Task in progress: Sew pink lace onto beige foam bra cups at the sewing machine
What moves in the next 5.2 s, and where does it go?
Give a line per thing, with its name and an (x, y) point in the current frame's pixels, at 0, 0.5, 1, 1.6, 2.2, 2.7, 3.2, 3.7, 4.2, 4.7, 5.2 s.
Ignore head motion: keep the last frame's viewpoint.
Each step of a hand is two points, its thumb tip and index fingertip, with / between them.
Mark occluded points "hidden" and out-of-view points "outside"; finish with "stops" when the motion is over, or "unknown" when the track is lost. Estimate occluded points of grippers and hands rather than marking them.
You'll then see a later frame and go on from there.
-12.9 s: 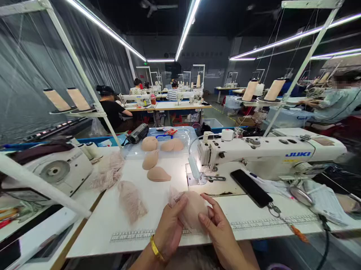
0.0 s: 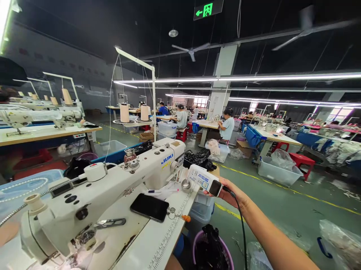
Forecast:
white power bank with blue label and black cable: (204, 181) (216, 212) (173, 259) outside outside stops
silver oval earbud case: (186, 185) (166, 233) outside outside outside outside outside outside outside outside outside
right hand: (218, 180)/(206, 176) (253, 210)/(211, 201) unknown

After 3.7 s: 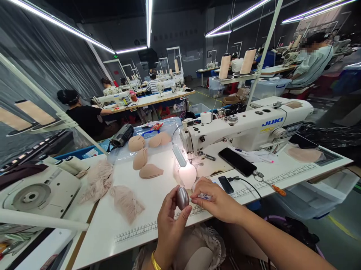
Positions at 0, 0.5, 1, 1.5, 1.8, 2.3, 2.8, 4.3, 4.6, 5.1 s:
silver oval earbud case: (182, 198) (176, 195) (177, 196) (178, 196) (185, 198) (188, 201) stops
left hand: (187, 206)/(176, 189) (172, 193)/(179, 186) (175, 195)/(179, 186) (181, 201)/(175, 184) (190, 206)/(181, 185) (193, 209)/(184, 187) (193, 209)/(185, 187) (191, 208)/(187, 188) stops
right hand: (194, 199)/(195, 202) (190, 194)/(190, 195) (185, 196)/(184, 197) (186, 196)/(187, 201) (192, 198)/(190, 201) (192, 200)/(192, 203) (193, 201)/(193, 203) (195, 198)/(191, 203) (196, 198)/(187, 197) (198, 197)/(190, 194)

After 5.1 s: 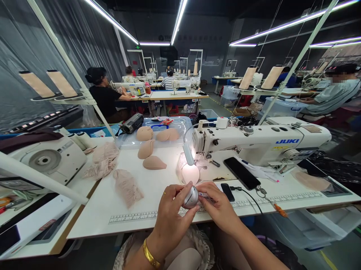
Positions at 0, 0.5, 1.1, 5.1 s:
silver oval earbud case: (190, 197) (190, 197) (191, 198) (214, 189)
left hand: (192, 203)/(192, 183) (191, 203)/(193, 184) (192, 204)/(194, 184) (199, 199)/(200, 177)
right hand: (200, 196)/(193, 191) (200, 197)/(193, 192) (200, 197)/(194, 193) (274, 235)/(270, 238)

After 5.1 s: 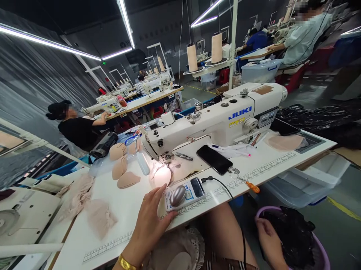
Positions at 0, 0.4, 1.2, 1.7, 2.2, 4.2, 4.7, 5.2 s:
white power bank with blue label and black cable: (185, 194) (186, 195) (209, 190) (265, 163) (256, 159) (253, 165) stops
silver oval earbud case: (178, 195) (178, 195) (199, 190) (255, 158) (252, 150) (258, 154) stops
left hand: (170, 208)/(165, 185) (171, 208)/(167, 186) (196, 200)/(198, 184) (250, 164)/(260, 152) (248, 156)/(256, 145) (148, 209)/(156, 195) (152, 188)/(156, 191) (154, 184)/(158, 189)
right hand: (262, 213)/(260, 217) (204, 208)/(199, 182) (212, 209)/(207, 178) (268, 179)/(263, 157) (258, 168)/(251, 150) (199, 192)/(189, 185) (171, 172)/(170, 174) (175, 173)/(174, 172)

